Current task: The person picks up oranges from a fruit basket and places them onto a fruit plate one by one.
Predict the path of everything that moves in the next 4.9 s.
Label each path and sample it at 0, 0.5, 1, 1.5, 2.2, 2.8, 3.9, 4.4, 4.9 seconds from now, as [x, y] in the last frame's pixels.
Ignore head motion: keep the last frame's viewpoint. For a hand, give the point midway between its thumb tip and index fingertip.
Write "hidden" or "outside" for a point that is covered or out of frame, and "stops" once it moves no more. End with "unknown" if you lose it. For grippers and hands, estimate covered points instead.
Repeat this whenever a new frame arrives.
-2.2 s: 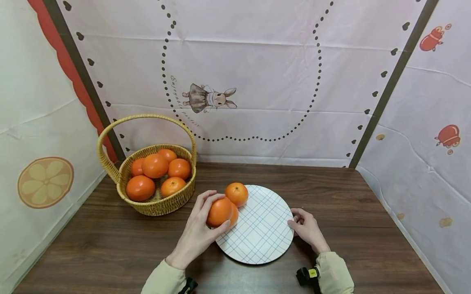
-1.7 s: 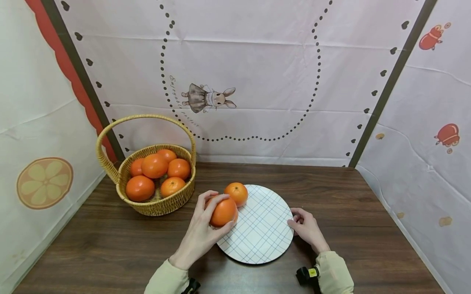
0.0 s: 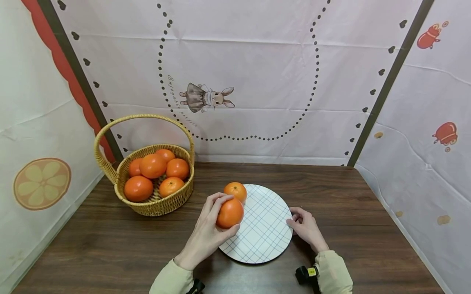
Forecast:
orange: [230, 213] [230, 213] [231, 211] [233, 213] [239, 217] [244, 220] [250, 222] [251, 214] [251, 214]
left hand: [228, 211] [228, 211] [227, 210] [228, 210] [234, 214] [239, 217] [245, 221] [246, 214] [246, 213]

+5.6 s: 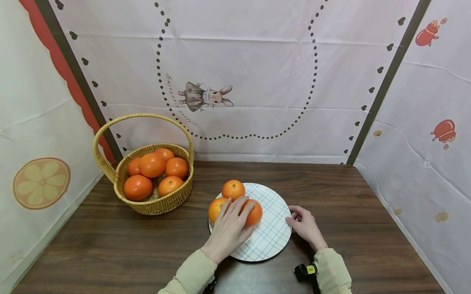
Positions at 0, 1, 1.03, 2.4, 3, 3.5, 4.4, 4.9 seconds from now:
left hand: [245, 214] [214, 199] [213, 199] [174, 184] [168, 180] [167, 176] stops

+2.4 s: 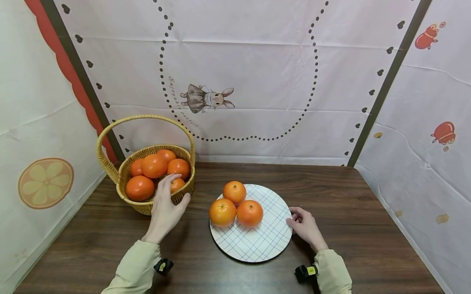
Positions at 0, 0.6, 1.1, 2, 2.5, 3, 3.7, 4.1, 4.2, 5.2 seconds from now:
orange: [174, 188] [174, 188] [174, 188] [173, 186] [173, 183] [172, 178] [173, 179] [181, 185] [183, 186] [210, 206]
left hand: [176, 185] [169, 181] [168, 176] [170, 178] [169, 176] [167, 171] [166, 169] [174, 176] [176, 177] [207, 197]

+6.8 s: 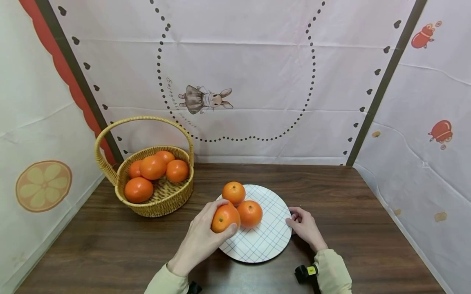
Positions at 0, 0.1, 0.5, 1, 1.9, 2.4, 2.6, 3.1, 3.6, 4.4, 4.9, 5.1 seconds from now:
orange: [225, 220] [226, 221] [228, 223] [228, 223] [229, 224] [230, 224] [230, 225] [231, 226] [233, 229] [237, 232] stops
left hand: [224, 212] [225, 213] [226, 215] [227, 216] [228, 217] [228, 217] [228, 218] [230, 219] [232, 222] [236, 225] [236, 228] [236, 229]

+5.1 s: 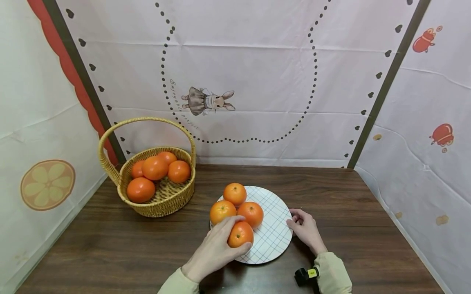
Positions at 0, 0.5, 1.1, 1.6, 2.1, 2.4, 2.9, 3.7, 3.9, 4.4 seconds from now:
left hand: [237, 230] [238, 234] [235, 233] [235, 233] [236, 233] [228, 223] [189, 197] [152, 169] [150, 166] [150, 161]

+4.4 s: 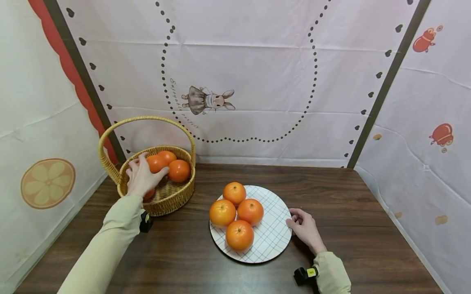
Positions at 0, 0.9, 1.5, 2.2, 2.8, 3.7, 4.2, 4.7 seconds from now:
orange: [155, 166] [155, 165] [157, 165] [163, 165] [170, 168] [191, 174] [199, 178] [202, 179]
left hand: [150, 160] [151, 161] [152, 160] [157, 163] [165, 166] [186, 172] [194, 175] [197, 175]

